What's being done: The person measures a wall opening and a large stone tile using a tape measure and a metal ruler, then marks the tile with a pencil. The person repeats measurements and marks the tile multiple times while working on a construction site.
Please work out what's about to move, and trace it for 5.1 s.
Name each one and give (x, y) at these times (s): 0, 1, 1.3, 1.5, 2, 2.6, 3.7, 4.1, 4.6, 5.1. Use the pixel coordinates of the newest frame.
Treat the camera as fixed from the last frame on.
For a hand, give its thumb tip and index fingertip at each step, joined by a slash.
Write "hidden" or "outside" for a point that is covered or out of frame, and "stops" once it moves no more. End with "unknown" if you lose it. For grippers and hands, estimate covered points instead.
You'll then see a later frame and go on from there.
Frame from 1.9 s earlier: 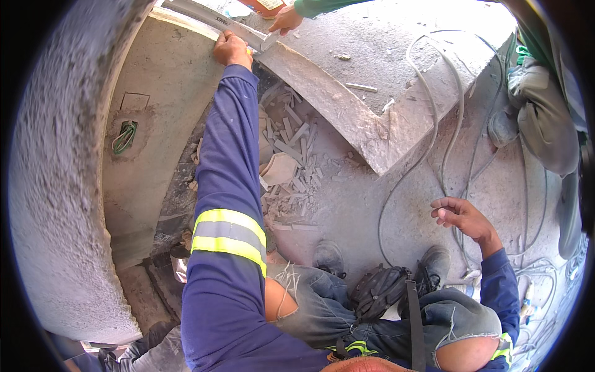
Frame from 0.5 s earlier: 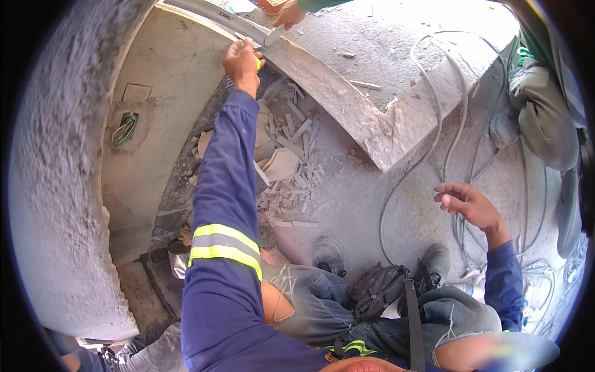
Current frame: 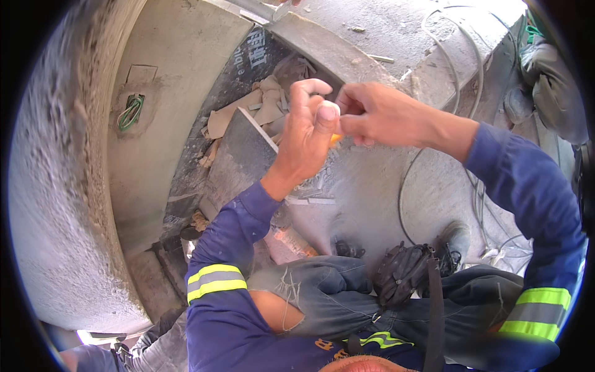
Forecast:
yellow tape measure: (334, 139) (221, 112) (150, 107) (145, 94) (152, 81) (152, 81) (158, 69) stops
left hand: (329, 104)/(322, 89) (191, 172)/(184, 167) (148, 142)/(142, 138) (142, 135)/(137, 131) stops
right hand: (337, 126)/(345, 122) (310, 20)/(303, 22) (321, 55)/(315, 53) (328, 67)/(326, 56) (330, 29)/outside (361, 92)/(355, 60) (354, 89)/(347, 56) (340, 63)/(334, 35) outside (306, 50)/(303, 37)

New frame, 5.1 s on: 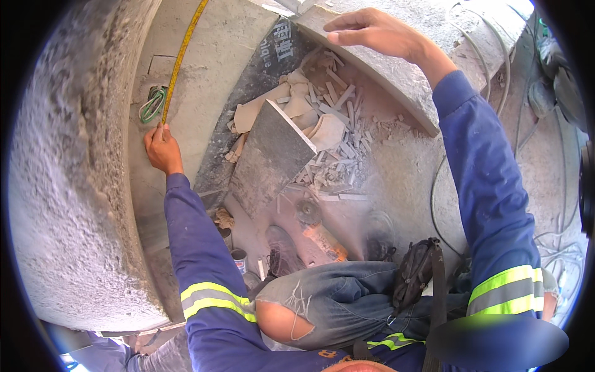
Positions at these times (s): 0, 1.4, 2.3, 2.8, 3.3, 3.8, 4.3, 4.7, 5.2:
yellow tape measure: (179, 60) (178, 64) (176, 71) (176, 74) (173, 83) (171, 95) (171, 100) (170, 105) (170, 110)
right hand: (336, 40)/(330, 27) (341, 34)/(337, 4) (301, 20)/outside (380, 81)/(368, 44) (387, 75)/(369, 46) (393, 73)/(370, 41) (404, 85)/(388, 44) stops

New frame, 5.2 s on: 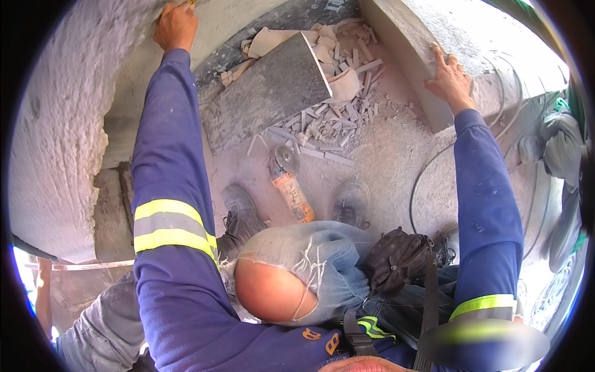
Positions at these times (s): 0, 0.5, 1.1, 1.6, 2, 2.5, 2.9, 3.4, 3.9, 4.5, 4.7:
yellow tape measure: (192, 3) outside outside outside outside outside outside outside (193, 7) hidden hidden
left hand: (189, 8)/(187, 6) (189, 7)/(187, 4) (188, 8)/(185, 5) (189, 9)/(187, 6) (189, 11)/(185, 8) (184, 14)/(181, 9) (187, 10)/(186, 7) (188, 9)/(187, 5) (190, 6)/(186, 6) (184, 19)/(178, 20) (189, 11)/(181, 8)

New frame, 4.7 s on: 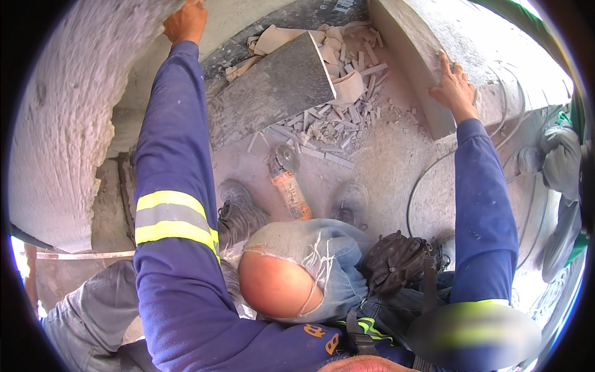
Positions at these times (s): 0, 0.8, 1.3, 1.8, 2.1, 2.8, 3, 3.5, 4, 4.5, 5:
yellow tape measure: hidden hidden outside (450, 35) (477, 53) (481, 57) (491, 57) (479, 96) (560, 301) hidden hidden
metal try square: hidden hidden hidden hidden (523, 106) (523, 106) (523, 106) (486, 85) (566, 150) hidden hidden
left hand: (196, 4)/(188, 1) (195, 13)/(193, 7) (247, 46)/(242, 36) (382, 49)/(374, 44) (404, 45)/(393, 42) (413, 41)/(400, 39) (419, 40)/(407, 38) (411, 114)/(399, 116) outside/(482, 359) unknown
right hand: (435, 91)/(441, 51) (426, 89)/(436, 48) (412, 30)/(404, 30) (410, 38)/(397, 44) (425, 44)/(407, 50) (441, 44)/(420, 40) (444, 42)/(424, 39) (495, 120)/(494, 107) (542, 245)/(544, 242) unknown

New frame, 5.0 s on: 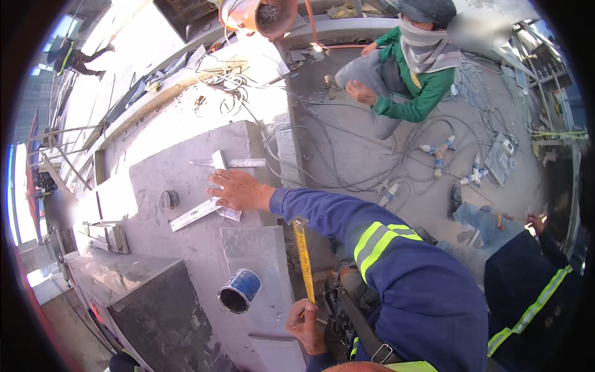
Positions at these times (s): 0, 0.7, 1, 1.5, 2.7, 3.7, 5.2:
yellow tape measure: (304, 260) (295, 217) (327, 175) (470, 161) (535, 121) (544, 64) (528, 78)
metal try square: (205, 208) (215, 200) (215, 200) (215, 200) (215, 200) (215, 200) hidden
flat metal ruler: (234, 163) (274, 152) (391, 198) (449, 263) (519, 232) hidden (541, 82)
left hand: (312, 305)/(313, 304) (304, 269)/(306, 268) (334, 245)/(333, 240) (444, 208)/(436, 207) (527, 136)/(524, 136) (540, 74)/(537, 75) (537, 92)/(537, 95)
right hand: (221, 201)/(214, 186) (293, 156)/(292, 154) (405, 217)/(402, 215) (440, 267)/(441, 265) (511, 236)/(509, 233) (531, 176)/(529, 174) (540, 81)/(539, 82)

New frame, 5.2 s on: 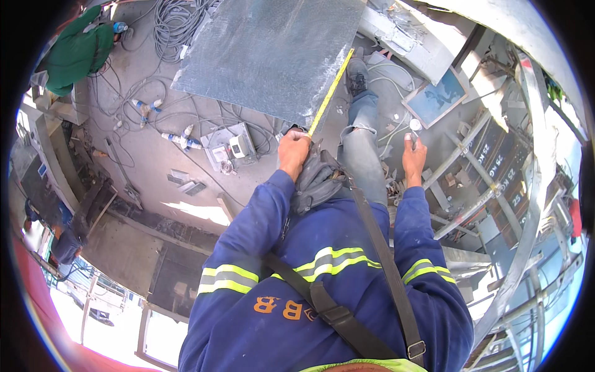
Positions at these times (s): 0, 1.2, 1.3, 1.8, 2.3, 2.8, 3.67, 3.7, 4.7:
flat metal ruler: (414, 139) (428, 94) (428, 92) (378, 75) (335, 74) (334, 74) (418, 75) (420, 75) (372, 63)
left hand: (307, 136)/(306, 138) (315, 141)/(314, 145) (315, 141)/(314, 145) (314, 142)/(315, 145) (314, 143)/(315, 146) (315, 144)/(316, 146) (315, 146)/(318, 149) (315, 146)/(317, 149) (311, 147)/(312, 148)
right hand: (408, 135)/(415, 134) (422, 104)/(418, 98) (422, 100)/(418, 92) (369, 83)/(370, 86) (329, 85)/(334, 91) (328, 85)/(335, 91) (417, 66)/(411, 70) (418, 67)/(413, 71) (388, 70)/(377, 60)

